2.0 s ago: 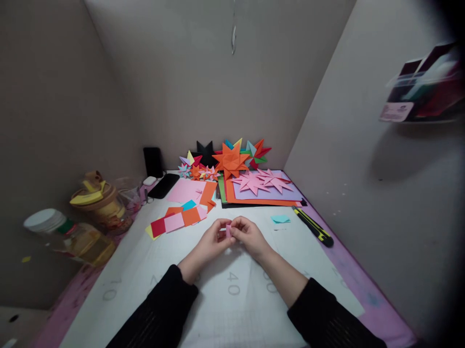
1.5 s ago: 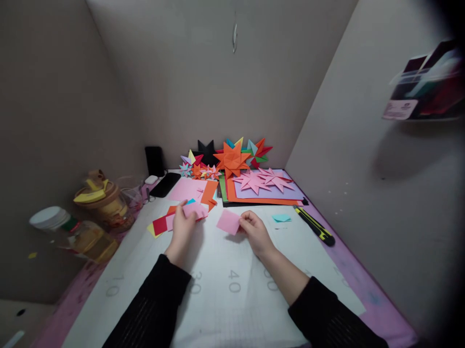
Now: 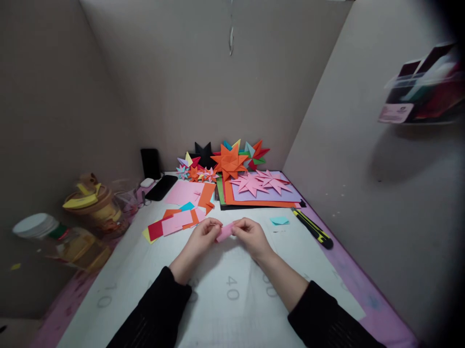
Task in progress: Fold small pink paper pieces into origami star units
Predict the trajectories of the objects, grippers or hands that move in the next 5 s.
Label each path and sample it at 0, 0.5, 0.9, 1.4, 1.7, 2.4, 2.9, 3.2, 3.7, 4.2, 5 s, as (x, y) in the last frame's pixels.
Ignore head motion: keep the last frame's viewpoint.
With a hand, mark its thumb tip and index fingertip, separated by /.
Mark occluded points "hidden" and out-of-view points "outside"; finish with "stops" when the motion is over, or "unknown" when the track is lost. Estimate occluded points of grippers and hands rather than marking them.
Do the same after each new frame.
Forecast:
small pink origami paper: (225, 232) (229, 231) (230, 231) (230, 232) (230, 230) (230, 225) (230, 226) (230, 227) (230, 226) (231, 228) (226, 221)
left hand: (224, 227)/(223, 228) (227, 232)/(224, 237) (227, 233)/(224, 237) (227, 234)/(224, 238) (227, 233)/(225, 235) (224, 229)/(222, 233) (223, 228)/(218, 234) (224, 229)/(218, 234) (224, 229)/(216, 234) (226, 232)/(219, 229) (222, 229)/(214, 223)
right hand: (232, 228)/(236, 230) (234, 227)/(239, 230) (234, 226)/(241, 226) (233, 227)/(242, 225) (235, 225)/(243, 224) (239, 223)/(247, 224) (239, 224)/(247, 225) (239, 223)/(248, 225) (239, 224)/(249, 226) (241, 223)/(250, 223) (225, 228)/(227, 232)

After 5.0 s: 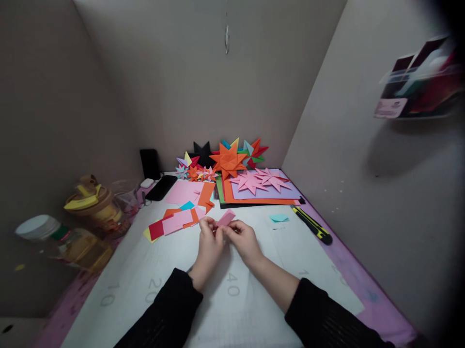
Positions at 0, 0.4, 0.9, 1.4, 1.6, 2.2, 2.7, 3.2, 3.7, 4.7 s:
left hand: (221, 227)/(214, 221) (225, 225)/(217, 223) (220, 227)/(215, 221) (223, 224)/(212, 212) (224, 226)/(213, 216) (213, 218)/(202, 208) (219, 223)/(210, 212) (213, 218)/(211, 215) (220, 224)/(220, 218) (222, 231)/(220, 226)
right hand: (225, 226)/(227, 231) (232, 220)/(233, 227) (233, 218)/(233, 216) (226, 229)/(231, 233) (225, 230)/(231, 235) (229, 230)/(233, 235) (227, 231)/(230, 235) (231, 223)/(230, 224) (232, 227)/(232, 224) (232, 232)/(224, 230)

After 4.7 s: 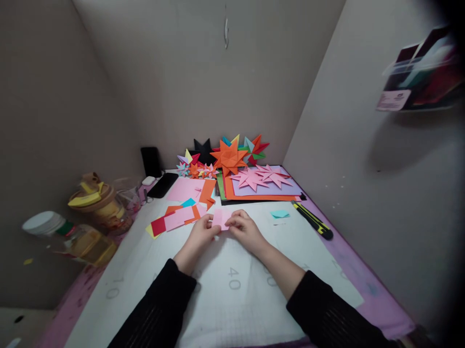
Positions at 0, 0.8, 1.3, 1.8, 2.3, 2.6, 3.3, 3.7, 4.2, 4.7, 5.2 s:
small pink origami paper: (222, 218) (224, 225) (225, 228) (225, 227) (224, 227) (224, 226) (224, 226) (226, 227) (224, 228) (216, 223) (215, 224)
left hand: (223, 227)/(221, 222) (218, 227)/(218, 218) (222, 239)/(228, 239) (221, 240)/(229, 241) (219, 239)/(228, 240) (222, 239)/(231, 238) (222, 241)/(228, 241) (222, 243)/(226, 243) (208, 230)/(219, 221) (215, 230)/(218, 229) (213, 231)/(216, 232)
right hand: (233, 227)/(225, 226) (230, 231)/(227, 232) (232, 232)/(231, 235) (232, 227)/(231, 230) (232, 226)/(231, 230) (231, 226)/(231, 230) (232, 226)/(231, 230) (233, 226)/(235, 223) (232, 229)/(230, 229) (230, 230)/(220, 230) (229, 234)/(216, 231)

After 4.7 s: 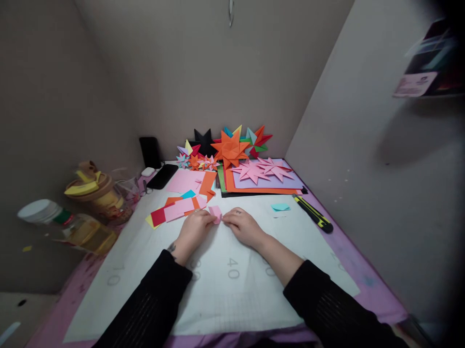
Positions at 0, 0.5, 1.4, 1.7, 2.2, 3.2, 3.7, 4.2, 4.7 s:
left hand: (214, 221)/(218, 221) (212, 223)/(215, 224) (211, 216)/(212, 221) (211, 217)/(211, 220) (210, 216)/(211, 220) (206, 217)/(210, 217) (207, 217)/(209, 218) (225, 223)/(217, 205) (226, 224)/(220, 208)
right hand: (230, 222)/(220, 221) (228, 226)/(215, 223) (228, 229)/(216, 222) (227, 229)/(216, 225) (226, 229)/(217, 227) (221, 233)/(215, 227) (222, 235)/(213, 223) (229, 217)/(230, 217) (226, 221)/(231, 209)

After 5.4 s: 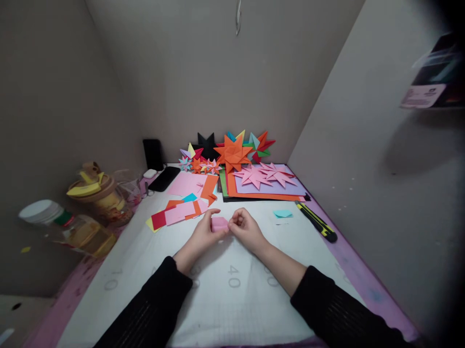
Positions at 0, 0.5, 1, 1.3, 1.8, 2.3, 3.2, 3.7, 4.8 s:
small pink origami paper: (220, 224) (219, 225) (223, 218) (224, 217) (225, 217) (224, 220) (228, 224) (233, 231) (220, 224)
left hand: (227, 230)/(221, 213) (224, 226)/(219, 211) (222, 225)/(222, 214) (224, 224)/(223, 222) (223, 220)/(218, 225) (224, 220)/(223, 214) (227, 224)/(227, 227) (228, 231)/(228, 236) (213, 213)/(211, 219)

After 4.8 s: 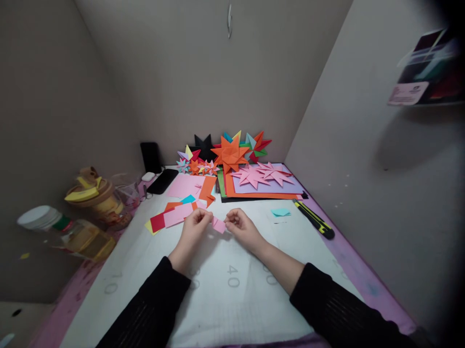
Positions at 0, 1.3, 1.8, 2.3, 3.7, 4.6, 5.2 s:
left hand: (212, 214)/(210, 220) (216, 227)/(218, 215) (217, 223)/(213, 206) (216, 221)/(211, 219) (206, 232)/(220, 224) (211, 241)/(222, 237) (211, 243)/(220, 242)
right hand: (227, 223)/(229, 219) (230, 231)/(221, 225) (231, 231)/(220, 225) (230, 229)/(220, 226) (225, 229)/(219, 231) (223, 225)/(223, 229) (224, 222)/(224, 224)

